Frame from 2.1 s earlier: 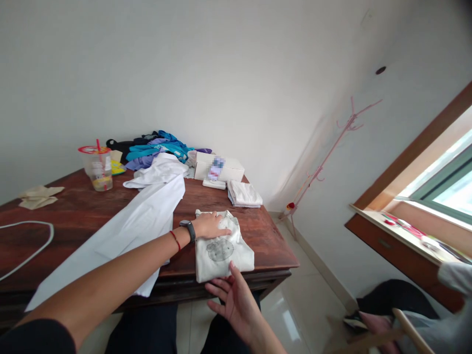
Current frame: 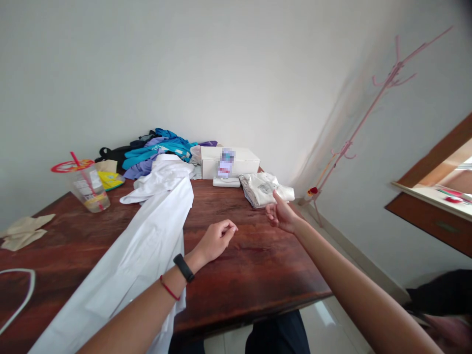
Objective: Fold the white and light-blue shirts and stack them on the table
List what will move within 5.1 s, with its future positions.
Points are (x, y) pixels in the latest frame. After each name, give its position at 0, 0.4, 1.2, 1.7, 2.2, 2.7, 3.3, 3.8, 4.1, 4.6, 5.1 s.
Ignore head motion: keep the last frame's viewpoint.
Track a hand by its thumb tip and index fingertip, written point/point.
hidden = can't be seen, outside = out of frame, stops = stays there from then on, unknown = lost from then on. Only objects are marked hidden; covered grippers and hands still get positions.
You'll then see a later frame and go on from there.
white collared button-up shirt: (137, 246) (137, 246) (137, 246) (137, 246) (137, 246) (137, 246) (137, 246) (146, 252) (145, 257) (147, 261) (153, 278)
left hand: (237, 228)/(238, 234) (235, 224)/(236, 229) (236, 226)/(235, 229) (237, 227)/(235, 231) (237, 228)/(235, 232) (237, 229)/(235, 234) (227, 224)/(229, 228) (176, 224)/(158, 209) (176, 225)/(165, 211) (171, 204)/(165, 211) (262, 258)/(253, 256)
right hand: (272, 192)/(269, 211) (235, 214)/(241, 227) (247, 209)/(249, 222) (250, 209)/(246, 221) (258, 208)/(253, 216) (249, 209)/(245, 223) (246, 208)/(244, 224) (248, 208)/(244, 222) (247, 207)/(245, 223) (247, 208)/(245, 223) (248, 208)/(234, 215)

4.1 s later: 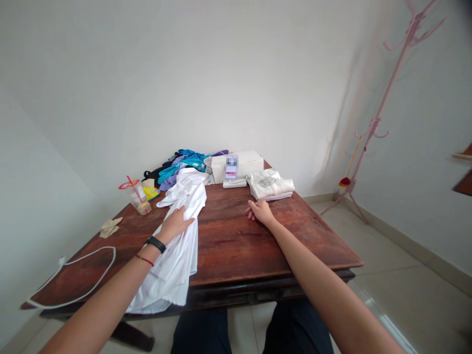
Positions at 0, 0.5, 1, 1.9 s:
white collared button-up shirt: (174, 242) (173, 243) (164, 240) (177, 256)
left hand: (192, 218)/(185, 209) (186, 202)/(183, 208) (239, 229)/(236, 230) (193, 213)/(187, 191)
right hand: (247, 201)/(247, 214) (246, 201)/(247, 214) (244, 200)/(235, 207) (238, 222)/(233, 211)

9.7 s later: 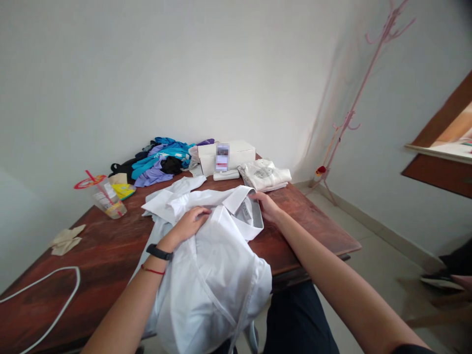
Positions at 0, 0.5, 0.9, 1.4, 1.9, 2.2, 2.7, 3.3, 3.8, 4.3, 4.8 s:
white collared button-up shirt: (210, 265) (210, 263) (211, 266) (208, 267) (202, 259) (200, 265) (218, 274) (277, 296) (322, 279) (321, 283) (324, 300)
left hand: (210, 215)/(213, 213) (206, 201)/(209, 200) (238, 210)/(241, 191) (239, 214)/(233, 200) (217, 166)/(200, 166) (217, 170)/(202, 169) (194, 197)/(177, 188) (205, 270)/(212, 243) (212, 244)/(198, 248) (228, 265)/(224, 252) (180, 233)/(193, 226)
right hand: (249, 198)/(246, 196) (251, 195)/(244, 195) (255, 197)/(244, 198) (258, 199)/(243, 201) (243, 216)/(230, 213) (229, 231)/(224, 231) (264, 217)/(261, 221) (367, 196)/(361, 193) (405, 139)/(412, 146) (393, 144)/(397, 152) (434, 132)/(438, 140)

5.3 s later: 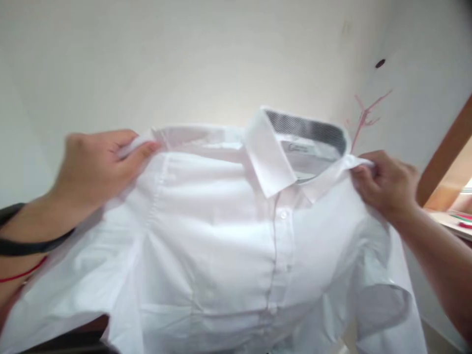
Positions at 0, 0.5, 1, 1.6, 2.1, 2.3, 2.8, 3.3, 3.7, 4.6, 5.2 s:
white collared button-up shirt: (254, 261) (240, 296) (240, 297) (240, 305) stops
left hand: (152, 148)/(131, 159) (186, 227)/(186, 224) (241, 235)/(236, 224) stops
right hand: (352, 166)/(356, 165) (274, 238)/(275, 234) (243, 243)/(243, 229) (242, 241)/(242, 228) (242, 241)/(242, 228) (240, 241)/(241, 228) (240, 242)/(241, 228) (245, 233)/(245, 225) (246, 234)/(245, 228) (247, 235)/(245, 231) (245, 238)/(242, 231)

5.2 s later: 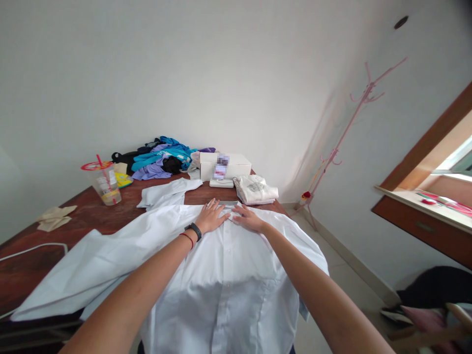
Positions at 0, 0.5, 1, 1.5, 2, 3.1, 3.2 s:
right hand: (232, 218)/(230, 211) (238, 210)/(235, 213) (234, 215)/(233, 214) (254, 202)/(245, 208) (242, 210)/(241, 217) (281, 238)/(277, 234) (301, 245)/(299, 237)

